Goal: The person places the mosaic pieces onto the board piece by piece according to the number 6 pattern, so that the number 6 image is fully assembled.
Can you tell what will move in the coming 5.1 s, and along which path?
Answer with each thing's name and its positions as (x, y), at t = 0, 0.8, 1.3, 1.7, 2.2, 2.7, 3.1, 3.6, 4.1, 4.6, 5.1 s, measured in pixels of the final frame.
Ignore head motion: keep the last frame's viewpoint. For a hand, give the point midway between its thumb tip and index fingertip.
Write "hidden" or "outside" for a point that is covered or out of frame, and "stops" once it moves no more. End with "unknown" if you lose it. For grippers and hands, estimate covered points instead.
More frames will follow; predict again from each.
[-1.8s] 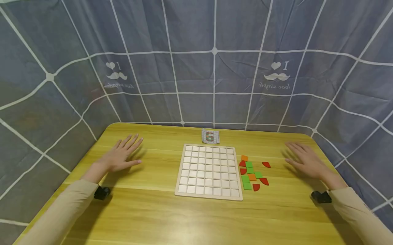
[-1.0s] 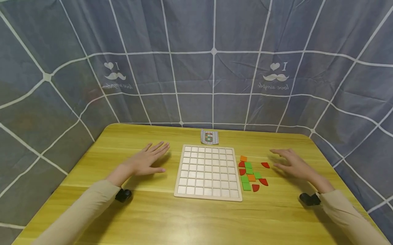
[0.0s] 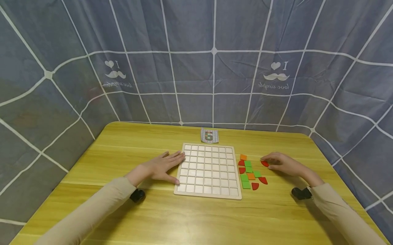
red quarter-circle mosaic tile: (265, 164) (266, 163) (265, 164) (264, 164) (262, 164) (261, 164) (255, 159) (243, 156) (233, 154) (223, 152) (217, 154)
right hand: (262, 164) (263, 164) (264, 167) (262, 166) (261, 167) (260, 166) (254, 162) (242, 158) (230, 156) (220, 155) (215, 155)

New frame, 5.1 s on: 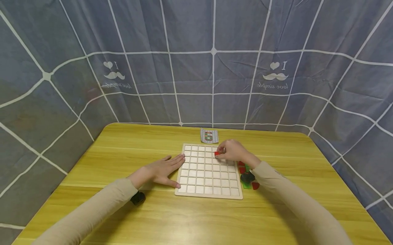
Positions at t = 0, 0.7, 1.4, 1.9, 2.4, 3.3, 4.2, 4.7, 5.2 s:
right hand: (215, 156) (213, 156) (215, 157) (215, 157) (223, 155) (243, 156) stops

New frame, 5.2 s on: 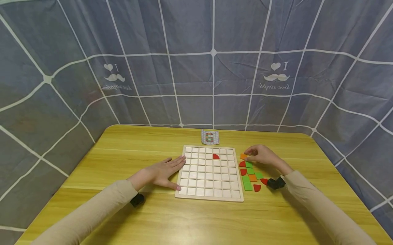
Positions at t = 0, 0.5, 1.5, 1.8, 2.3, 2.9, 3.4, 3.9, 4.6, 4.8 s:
orange square mosaic tile: (244, 157) (243, 155) (236, 152) (230, 151) (219, 151) (212, 154) stops
right hand: (243, 158) (243, 158) (236, 154) (229, 153) (219, 153) (210, 156) (209, 157) (208, 158) (211, 155) (216, 154)

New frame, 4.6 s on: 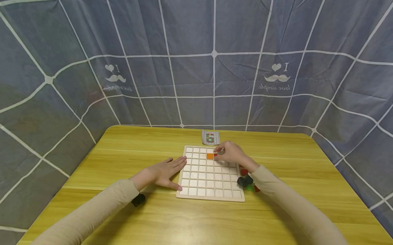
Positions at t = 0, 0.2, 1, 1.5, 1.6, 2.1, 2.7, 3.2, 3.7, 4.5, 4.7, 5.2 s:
red quarter-circle mosaic tile: (243, 165) (243, 165) (243, 165) (243, 165) (243, 165) (243, 165) (244, 165) (243, 160) (234, 156) (214, 154) (211, 154) (205, 155)
right hand: (212, 156) (217, 155) (237, 160) (242, 165) (242, 165) (242, 166) (243, 166) (242, 163) (232, 159) (213, 155) (210, 155) (204, 156)

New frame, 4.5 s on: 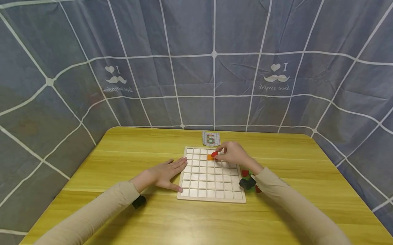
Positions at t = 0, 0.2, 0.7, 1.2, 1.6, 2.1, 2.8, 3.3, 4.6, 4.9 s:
red quarter-circle mosaic tile: (214, 154) (211, 154) (206, 155) stops
right hand: (213, 156) (210, 156) (204, 156) (203, 157) (203, 157) (202, 157) (203, 158) (207, 157) (238, 158) (243, 161)

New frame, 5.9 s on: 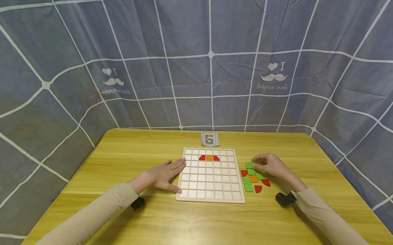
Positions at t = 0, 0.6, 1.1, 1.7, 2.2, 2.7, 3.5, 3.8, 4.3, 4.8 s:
green square mosaic tile: (249, 165) (246, 163) (246, 163) (246, 163) (243, 160) (234, 159) (217, 160) (212, 161) (204, 162) (202, 163)
right hand: (251, 164) (247, 164) (247, 164) (246, 164) (243, 162) (234, 161) (217, 162) (212, 162) (204, 163) (202, 164)

